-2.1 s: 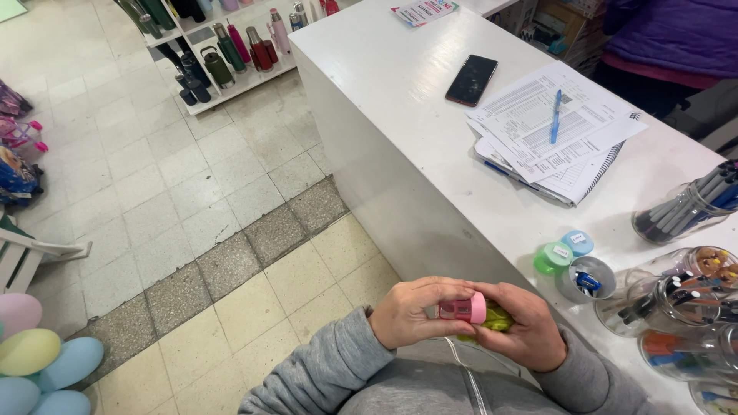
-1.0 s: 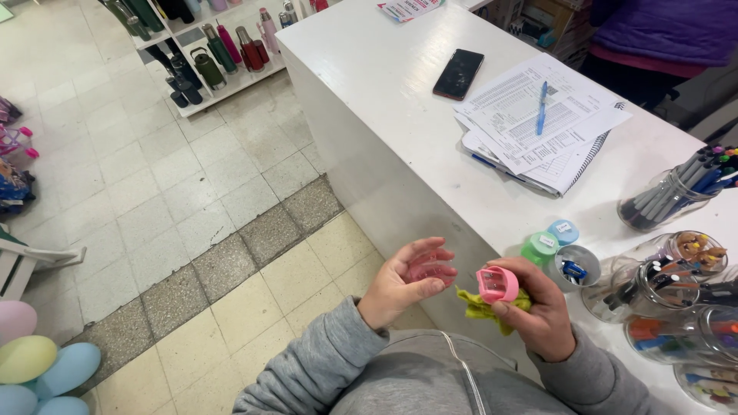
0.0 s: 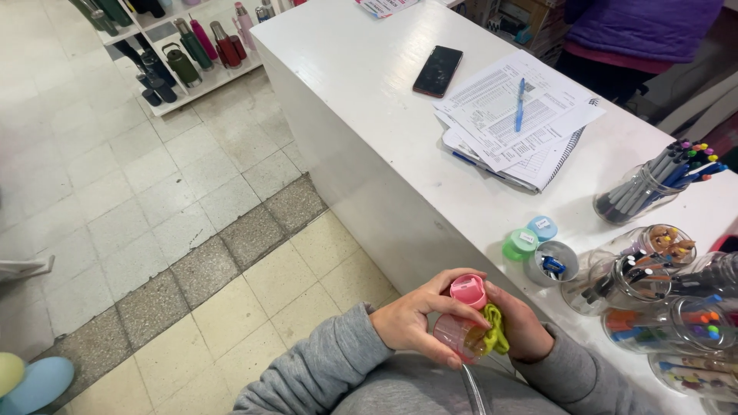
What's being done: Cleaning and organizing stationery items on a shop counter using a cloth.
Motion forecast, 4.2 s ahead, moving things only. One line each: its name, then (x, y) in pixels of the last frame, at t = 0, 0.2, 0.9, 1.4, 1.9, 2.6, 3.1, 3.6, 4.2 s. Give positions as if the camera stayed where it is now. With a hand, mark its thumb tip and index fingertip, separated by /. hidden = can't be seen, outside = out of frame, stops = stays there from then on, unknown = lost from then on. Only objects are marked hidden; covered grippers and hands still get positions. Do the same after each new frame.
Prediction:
pink sharpener lid: (467, 290) (476, 274) (454, 187) stops
clear pink sharpener container: (459, 337) (464, 311) (450, 210) (444, 186) (432, 176) (432, 184) (423, 181) (414, 172) (411, 166)
lime green cloth: (494, 330) (497, 320) (454, 245) (506, 216) (443, 196) (428, 187) (419, 177) (421, 174) (425, 178)
left hand: (455, 365)/(480, 327) (459, 336)/(487, 303) (455, 226)/(463, 204) (441, 203)/(464, 181) (430, 186)/(448, 175) (438, 163)/(439, 185) (427, 157)/(429, 185) (419, 153)/(425, 174) (412, 145)/(420, 169)
right hand: (492, 285)/(459, 293) (501, 277)/(473, 275) (480, 221)/(451, 222) (510, 215)/(515, 202) (438, 205)/(443, 184) (430, 199)/(428, 179) (421, 195)/(421, 179) (422, 190)/(421, 171) (420, 198)/(421, 169)

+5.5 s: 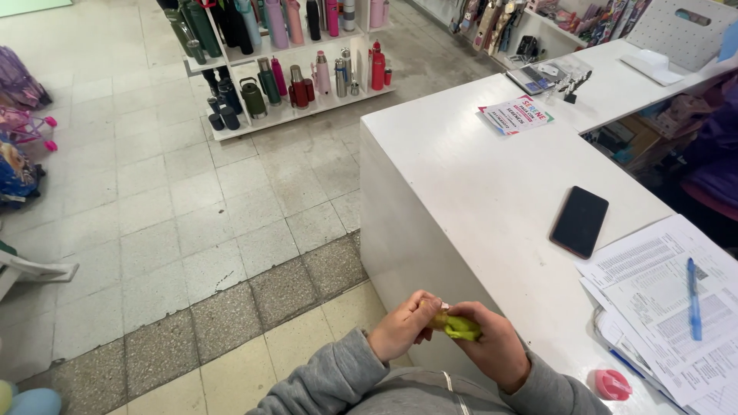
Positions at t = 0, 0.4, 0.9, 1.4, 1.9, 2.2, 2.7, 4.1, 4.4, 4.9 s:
pink sharpener lid: (612, 385) (612, 385) (612, 385) (612, 385) (612, 385) (612, 385) (612, 385) hidden (402, 320) (395, 330)
clear pink sharpener container: (438, 317) (436, 316) (446, 316) (529, 344) (606, 378) (576, 342) hidden (574, 347) stops
lime green cloth: (460, 327) (457, 311) (469, 329) (539, 359) (598, 409) (628, 381) (656, 389) (448, 366) (449, 352) (389, 324)
left hand: (434, 300)/(440, 309) (448, 333)/(445, 297) (443, 303)/(452, 314) (513, 363)/(533, 335) (569, 394)/(599, 375) (556, 363)/(559, 323) (584, 389)/(591, 364) (426, 352)/(441, 333) (392, 327)/(402, 303) (367, 325)/(384, 307)
right hand: (454, 336)/(453, 312) (460, 317)/(452, 298) (464, 338)/(462, 315) (538, 359)/(536, 341) (598, 410)/(604, 391) (651, 408)/(658, 393) outside/(684, 407) (444, 381)/(440, 349) (420, 361)/(443, 338) (377, 356)/(385, 313)

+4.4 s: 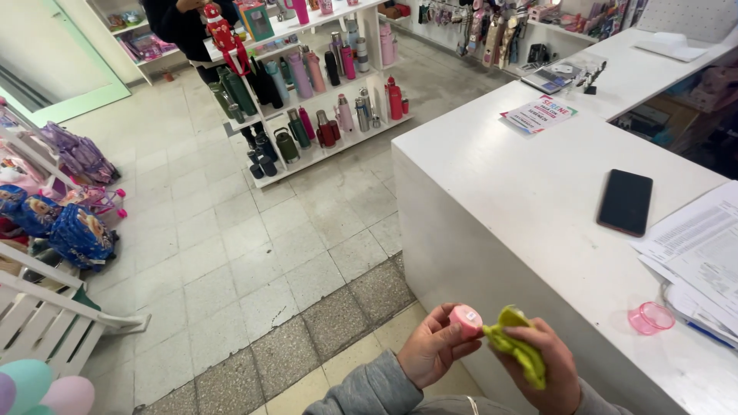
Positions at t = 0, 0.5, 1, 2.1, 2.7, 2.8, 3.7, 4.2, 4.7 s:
pink sharpener lid: (466, 322) (461, 332) (456, 342) (631, 322) (628, 336) (629, 338) (644, 344) (584, 336) (620, 414)
clear pink sharpener container: (650, 318) (650, 318) (650, 318) hidden (660, 328) (651, 332) (637, 343) (571, 336) outside
lime green cloth: (518, 344) (454, 324) (487, 353) (700, 364) (728, 370) stops
left hand: (458, 328)/(461, 307) (434, 329)/(445, 312) (448, 337)/(470, 333) (629, 343)/(631, 306) (628, 355)/(630, 310) (622, 362)/(626, 306) (622, 360)/(634, 340) (579, 360)/(568, 318) outside/(633, 401)
right hand: (492, 356)/(510, 330) (450, 354)/(450, 312) (478, 362)/(479, 340) (680, 379)/(704, 343) (629, 352)/(637, 325) (621, 353)/(628, 324) (638, 366)/(649, 329) (544, 376)/(594, 321) outside/(623, 409)

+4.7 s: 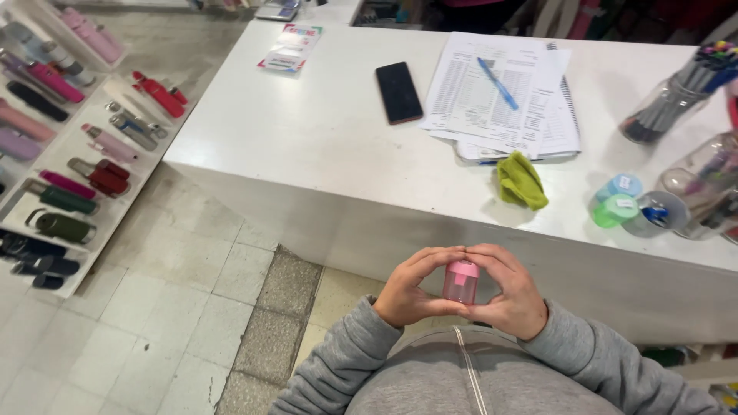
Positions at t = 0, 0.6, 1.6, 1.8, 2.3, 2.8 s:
pink sharpener lid: (462, 270) (649, 327) outside outside outside outside
clear pink sharpener container: (459, 288) (673, 350) outside hidden hidden hidden
left hand: (470, 312)/(463, 256) (649, 369)/(643, 305) outside outside outside outside
right hand: (451, 307)/(465, 259) (622, 361)/(648, 311) outside outside outside outside

